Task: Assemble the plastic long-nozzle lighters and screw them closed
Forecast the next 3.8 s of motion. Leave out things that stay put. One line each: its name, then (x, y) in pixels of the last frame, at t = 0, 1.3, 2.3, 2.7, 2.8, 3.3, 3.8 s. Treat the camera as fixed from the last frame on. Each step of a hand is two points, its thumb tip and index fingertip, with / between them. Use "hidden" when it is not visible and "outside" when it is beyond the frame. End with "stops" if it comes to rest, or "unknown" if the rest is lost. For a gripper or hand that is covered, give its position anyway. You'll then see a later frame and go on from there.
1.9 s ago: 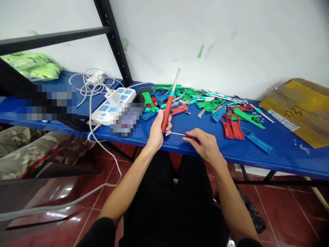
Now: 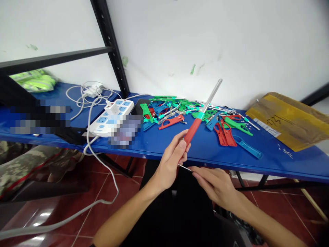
red long-nozzle lighter: (198, 122) (220, 141) (185, 146) (187, 156) (187, 157) (194, 151) (178, 148)
small screwdriver with red and clear handle: (191, 171) (200, 134) stops
left hand: (186, 139)/(191, 132) (208, 163)/(212, 141) (156, 121)/(155, 115) (153, 119)/(150, 115) (153, 118)/(150, 115) (155, 118)/(152, 116) (154, 118)/(153, 116)
right hand: (195, 174)/(187, 174) (211, 140)/(196, 145) (181, 152)/(180, 157) (181, 162)/(177, 164) (182, 163)/(178, 163) (192, 155)/(182, 157) (173, 152)/(170, 153)

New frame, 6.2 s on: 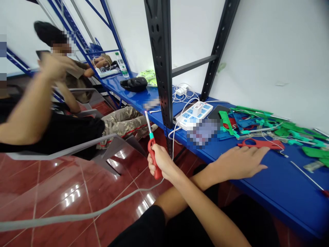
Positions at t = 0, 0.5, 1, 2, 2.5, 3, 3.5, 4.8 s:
red long-nozzle lighter: (152, 143) outside hidden hidden hidden hidden hidden hidden
green lighter casing half: hidden hidden hidden hidden hidden outside (303, 152) (310, 178)
left hand: (269, 164)/(268, 152) (267, 166)/(268, 150) (262, 162)/(259, 149) (279, 114)/(274, 114) (292, 120)/(290, 123) outside (288, 115)/(284, 117) (317, 132)/(299, 135)

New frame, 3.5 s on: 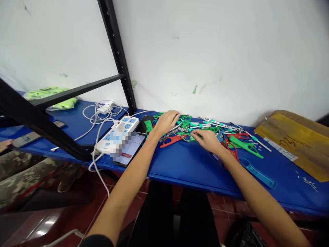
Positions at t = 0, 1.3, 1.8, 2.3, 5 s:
green lighter casing half: (190, 136) (193, 151) stops
metal nozzle tube with teal tip and wires: hidden hidden hidden (192, 129) (169, 155)
left hand: (178, 114)/(179, 115) (189, 122)/(187, 126) (192, 126)/(189, 127) (190, 128)/(190, 126) (179, 156)/(179, 153)
right hand: (193, 133)/(191, 134) (202, 126)/(199, 122) (201, 129)/(200, 131) (202, 134)/(203, 131) unknown

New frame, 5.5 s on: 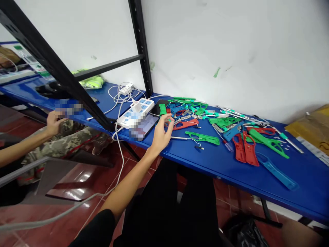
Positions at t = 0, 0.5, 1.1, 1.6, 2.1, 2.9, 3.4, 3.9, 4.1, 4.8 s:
metal nozzle tube with teal tip and wires: (175, 138) (172, 134) (185, 126) (190, 124) (194, 123) (191, 125) (191, 126) (188, 126) (188, 126) (182, 133)
left hand: (171, 121)/(170, 114) (188, 143)/(187, 136) (192, 128)/(193, 129) (196, 125)/(195, 128) (200, 124)/(200, 125) (199, 129)/(197, 131) (198, 129)/(197, 129) (196, 129)/(194, 132) (196, 130)/(196, 132) (194, 134)/(191, 136)

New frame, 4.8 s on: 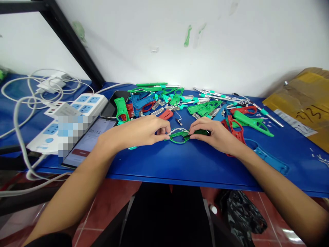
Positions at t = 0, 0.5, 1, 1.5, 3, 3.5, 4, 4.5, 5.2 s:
green lighter casing half: (187, 136) (188, 137) (183, 140) (185, 138) (181, 146) stops
metal nozzle tube with teal tip and wires: (152, 141) (150, 140) (144, 139) (146, 137) (143, 146) (144, 148) (143, 146) (142, 144) (144, 143)
left hand: (170, 137)/(167, 139) (169, 138)/(167, 138) (165, 132)/(162, 133) (163, 134)/(165, 136) (155, 145)/(159, 146) (158, 147)/(159, 147) (158, 146)/(160, 147) (159, 144)/(159, 145) (158, 146)/(161, 144)
right hand: (189, 136)/(190, 138) (188, 139)/(191, 140) (185, 142)/(187, 143) (186, 140)/(188, 141) (184, 148)/(181, 148) (188, 151)/(181, 150) stops

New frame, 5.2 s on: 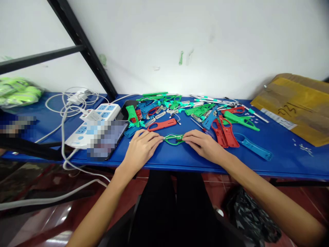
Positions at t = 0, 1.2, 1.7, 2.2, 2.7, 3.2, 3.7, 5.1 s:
metal nozzle tube with teal tip and wires: (151, 139) (141, 142) stops
small teal plastic trigger: hidden hidden hidden (176, 127) (163, 138) (172, 141) stops
left hand: (161, 140)/(164, 140) (170, 110)/(172, 109) (185, 105)/(185, 105) (176, 128)/(168, 129) (170, 142)/(167, 136) (174, 144)/(174, 138) (172, 144)/(175, 143) (167, 139)/(166, 141)

